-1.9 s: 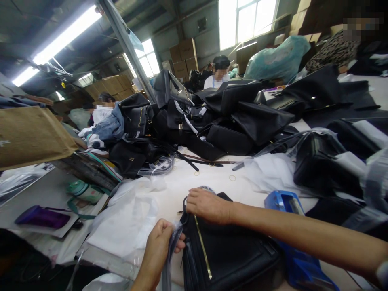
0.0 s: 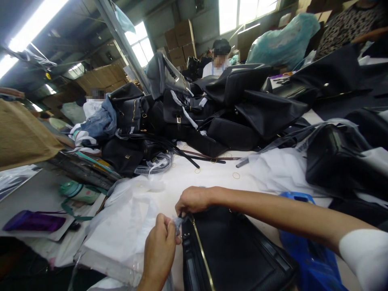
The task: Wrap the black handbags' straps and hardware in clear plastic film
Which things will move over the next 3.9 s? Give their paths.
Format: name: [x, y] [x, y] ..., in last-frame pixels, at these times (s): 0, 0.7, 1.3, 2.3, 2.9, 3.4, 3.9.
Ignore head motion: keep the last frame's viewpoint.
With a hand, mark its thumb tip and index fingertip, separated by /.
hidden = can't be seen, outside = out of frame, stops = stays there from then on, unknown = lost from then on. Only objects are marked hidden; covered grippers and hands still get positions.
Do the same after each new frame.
black handbag with gold zipper: [233, 252] [233, 252] [232, 258] [231, 257] [232, 258] [228, 258] [228, 256]
strap in clear plastic film: [176, 229] [187, 215] [189, 208] [197, 199] [193, 217] [189, 217] [189, 223]
right hand: [187, 212]/[182, 215] [193, 203]/[188, 202] [195, 210]/[195, 208] [208, 204]/[204, 204] [208, 200]/[208, 201] [205, 197]/[203, 196] [187, 209]/[187, 208]

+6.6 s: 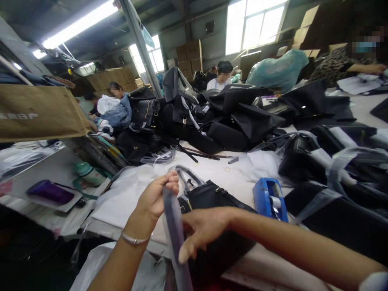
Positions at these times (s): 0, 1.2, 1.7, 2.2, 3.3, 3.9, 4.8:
black handbag with gold zipper: [215, 222] [219, 205] [218, 205] hidden [222, 235] [224, 236] [224, 230]
strap in clear plastic film: [173, 214] [216, 167] stops
white foam wrapping sheet: hidden hidden [257, 162] [232, 172] [191, 210] [194, 209] [188, 209]
right hand: [180, 257]/[177, 249] [241, 196]/[241, 199] [254, 170]/[255, 167] [241, 158]/[241, 161] [191, 204]/[184, 197] [190, 202]/[183, 192] [184, 204]/[188, 200]

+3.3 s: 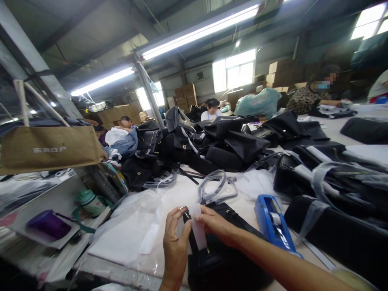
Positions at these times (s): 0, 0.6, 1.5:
left hand: [189, 221]/[188, 211] [189, 207]/[185, 194] [184, 209]/[183, 201]

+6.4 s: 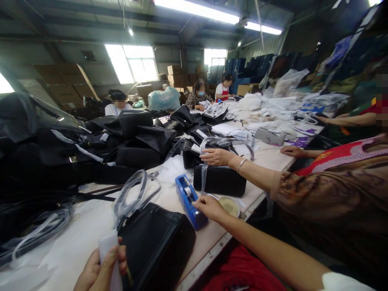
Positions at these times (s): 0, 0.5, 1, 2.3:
black handbag with gold zipper: hidden [155, 247] [148, 256] [139, 249]
white foam wrapping sheet: hidden [108, 254] [111, 258] [89, 267]
right hand: [193, 203]/[197, 208] [199, 216]/[203, 221] [202, 221]/[206, 226] [101, 237]/[93, 237]

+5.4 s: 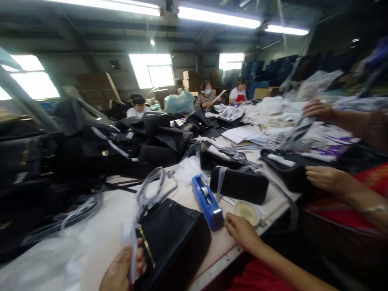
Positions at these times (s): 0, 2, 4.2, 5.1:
black handbag with gold zipper: [173, 242] [167, 233] [157, 214] [163, 237]
white foam wrapping sheet: [129, 247] [132, 235] [127, 246] [127, 246]
white foam wrapping sheet: hidden hidden [187, 167] [169, 198]
left hand: [137, 240]/[143, 239] [130, 230]/[139, 238] [167, 198]/[173, 202] [159, 207]/[159, 200]
right hand: [223, 223]/[227, 227] [183, 219]/[183, 214] [183, 162]/[184, 164] [186, 205]/[179, 206]

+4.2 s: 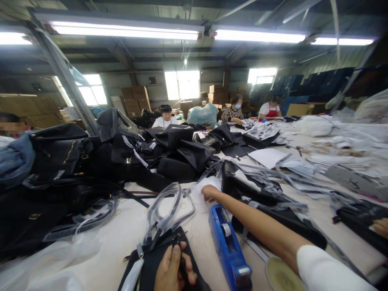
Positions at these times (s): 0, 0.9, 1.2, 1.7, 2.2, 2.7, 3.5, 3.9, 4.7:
black handbag with gold zipper: [165, 263] outside outside outside outside outside outside outside outside
white foam wrapping sheet: [205, 192] [182, 245] [184, 247] [188, 266] [185, 264] [185, 258] [184, 255] [189, 251] [192, 242]
left hand: [180, 242]/[186, 245] [168, 259]/[170, 245] [175, 260]/[174, 247] [174, 254]/[176, 242] [176, 240]/[158, 227] [182, 237]/[180, 227] [186, 245]/[186, 236] [186, 242]/[188, 230] [193, 237]/[193, 226]
right hand: [200, 186]/[201, 187] [204, 263]/[194, 263] [205, 235]/[197, 217] [188, 248]/[185, 251] [192, 260]/[180, 241] [182, 232]/[179, 232] [187, 230]/[189, 231] [190, 227]/[190, 227] [205, 218]/[195, 226]

